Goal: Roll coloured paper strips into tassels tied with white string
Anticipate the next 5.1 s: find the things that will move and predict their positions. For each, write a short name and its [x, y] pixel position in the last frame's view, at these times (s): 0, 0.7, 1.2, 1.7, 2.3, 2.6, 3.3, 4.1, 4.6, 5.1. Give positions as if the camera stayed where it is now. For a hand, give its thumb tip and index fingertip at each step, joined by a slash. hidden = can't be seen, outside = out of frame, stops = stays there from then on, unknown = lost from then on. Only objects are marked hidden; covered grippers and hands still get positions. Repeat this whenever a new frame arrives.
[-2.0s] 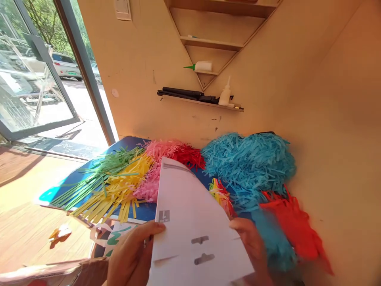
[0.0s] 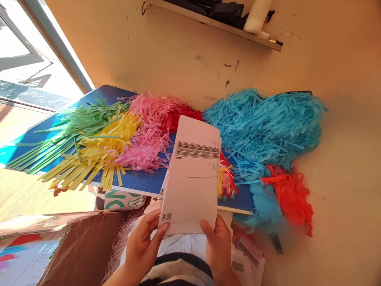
white printed paper sheet: [192, 176] [237, 194] [222, 252] [231, 228] [225, 233] [220, 234] [219, 228] [221, 230] [208, 238] [211, 238]
left hand: [167, 224]/[163, 209] [204, 219]/[206, 229] [214, 224]/[211, 222] [218, 220]/[215, 217] [208, 215]/[211, 208] [201, 211]/[211, 216] [210, 204]/[213, 210] [209, 207]/[205, 215] [215, 218]/[214, 219] [216, 211]/[212, 217]
right hand: [202, 221]/[205, 212] [209, 226]/[204, 212] [226, 210]/[226, 205] [263, 202]/[259, 206] [248, 209]/[247, 212] [239, 213]/[239, 215] [232, 207]/[228, 211] [235, 213]/[238, 229] [214, 219]/[222, 240] [216, 219]/[215, 233]

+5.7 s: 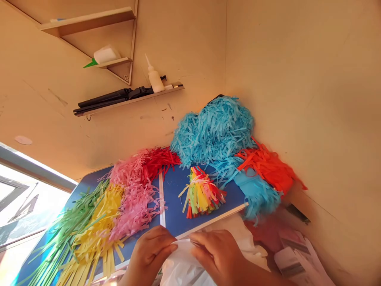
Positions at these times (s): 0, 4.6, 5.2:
white printed paper sheet: [185, 258] [221, 282] outside
tan glossy paper sheet: hidden [266, 239] [292, 263]
left hand: [175, 243]/[178, 247] outside outside
right hand: [194, 250]/[190, 240] [308, 217]/[298, 206] [329, 241]/[317, 230]

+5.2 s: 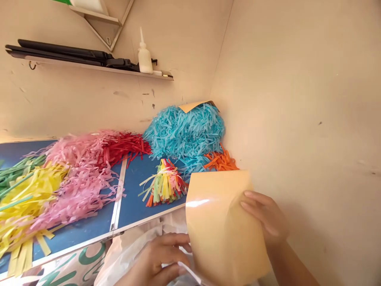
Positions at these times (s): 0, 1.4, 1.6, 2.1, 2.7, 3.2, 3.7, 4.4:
white printed paper sheet: [193, 275] [211, 284] [210, 285] [208, 284] [207, 273] [204, 273] [203, 271] [201, 263]
tan glossy paper sheet: [225, 229] [192, 232] [199, 255] [199, 242] [194, 239] [194, 236] [192, 236] [190, 235]
left hand: [187, 273]/[193, 277] [189, 273]/[198, 270] [184, 276]/[195, 271] [186, 270]/[197, 262] [185, 272]/[197, 262] [183, 271]/[193, 265] [181, 271]/[190, 264] [178, 263]/[189, 255]
right hand: [249, 213]/[244, 204] [200, 258]/[202, 261] [201, 252]/[207, 264] [195, 252]/[192, 255] [189, 250]/[195, 251] [189, 249]/[190, 255] [184, 247]/[189, 251] [183, 244]/[184, 251]

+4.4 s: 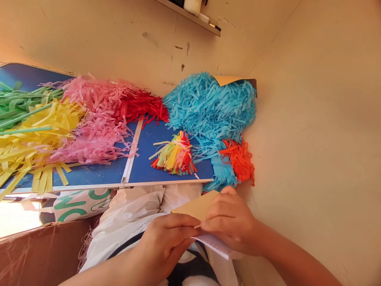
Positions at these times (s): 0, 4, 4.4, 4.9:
white printed paper sheet: [217, 245] hidden [192, 198] [192, 199]
tan glossy paper sheet: [199, 211] [212, 162] stops
right hand: [207, 224]/[204, 229] [234, 141]/[243, 129] [188, 200]/[188, 202] [178, 198]/[179, 201]

